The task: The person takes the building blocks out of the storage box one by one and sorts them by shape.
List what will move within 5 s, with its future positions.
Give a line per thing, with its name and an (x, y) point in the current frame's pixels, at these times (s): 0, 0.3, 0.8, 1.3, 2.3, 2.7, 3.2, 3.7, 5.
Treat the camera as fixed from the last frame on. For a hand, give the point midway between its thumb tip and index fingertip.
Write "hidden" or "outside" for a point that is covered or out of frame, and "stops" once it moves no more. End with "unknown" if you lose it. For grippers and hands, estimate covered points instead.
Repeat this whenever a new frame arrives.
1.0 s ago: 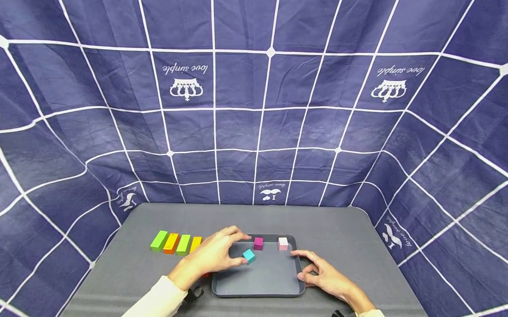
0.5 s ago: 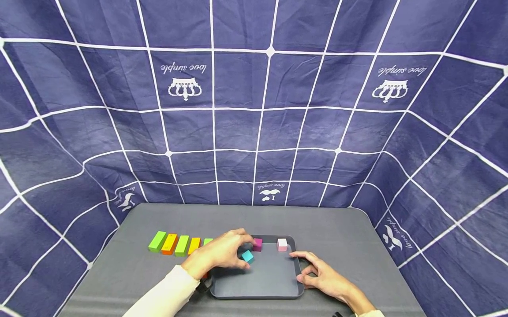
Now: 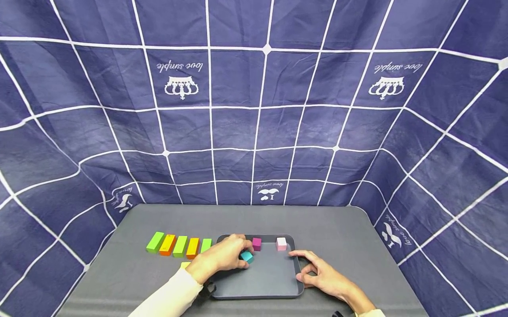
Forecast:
light blue cube block: (247, 257) (248, 258) (249, 259) (244, 257) (223, 253) (215, 251) (202, 249) (192, 251) (172, 263)
left hand: (247, 265) (247, 266) (248, 267) (243, 261) (223, 255) (215, 254) (201, 251) (190, 254) (170, 266)

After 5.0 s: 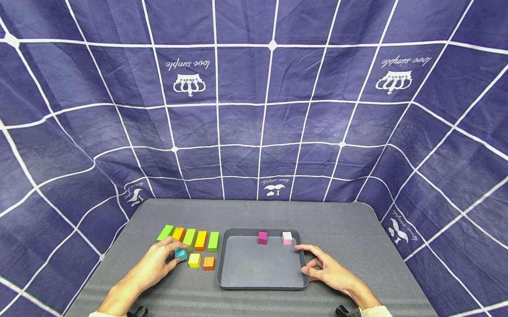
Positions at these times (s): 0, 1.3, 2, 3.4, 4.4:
left hand: (179, 258) (180, 262) (182, 256) (249, 243) (264, 245)

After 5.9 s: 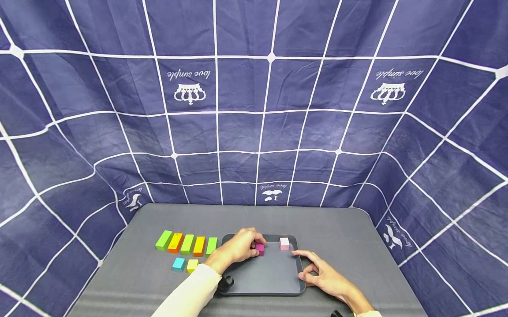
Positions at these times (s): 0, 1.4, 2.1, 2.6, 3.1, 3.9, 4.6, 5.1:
purple cube block: (260, 250) (248, 247) (227, 242) (213, 244) (201, 245) (187, 246) (170, 250) (164, 256)
left hand: (260, 253) (246, 249) (226, 246) (213, 246) (200, 247) (186, 248) (166, 253) (161, 259)

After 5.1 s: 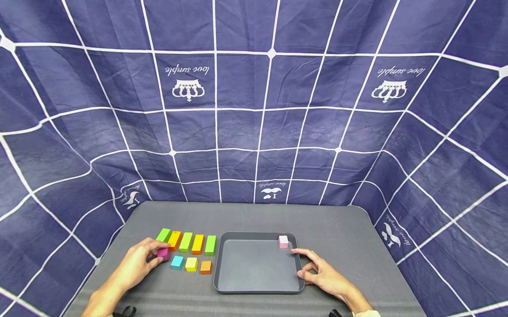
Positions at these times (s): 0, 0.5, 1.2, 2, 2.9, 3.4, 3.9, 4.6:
left hand: (160, 258) (161, 263) (174, 252) (240, 247) (281, 248) (283, 249) (284, 251) (280, 253)

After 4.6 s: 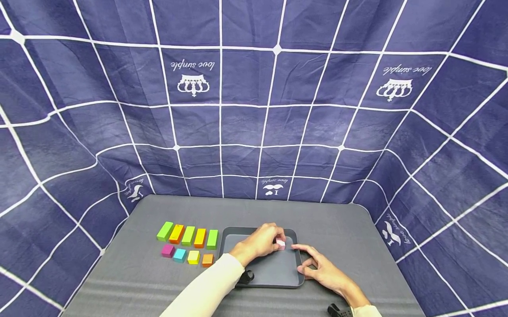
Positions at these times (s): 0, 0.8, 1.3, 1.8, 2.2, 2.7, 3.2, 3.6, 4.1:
pale pink cube block: (280, 244) (277, 245) (270, 244) (260, 243) (248, 241) (231, 237) (213, 236) (196, 236) (176, 238)
left hand: (281, 249) (278, 249) (271, 247) (259, 246) (245, 243) (230, 241) (211, 239) (194, 237) (175, 239)

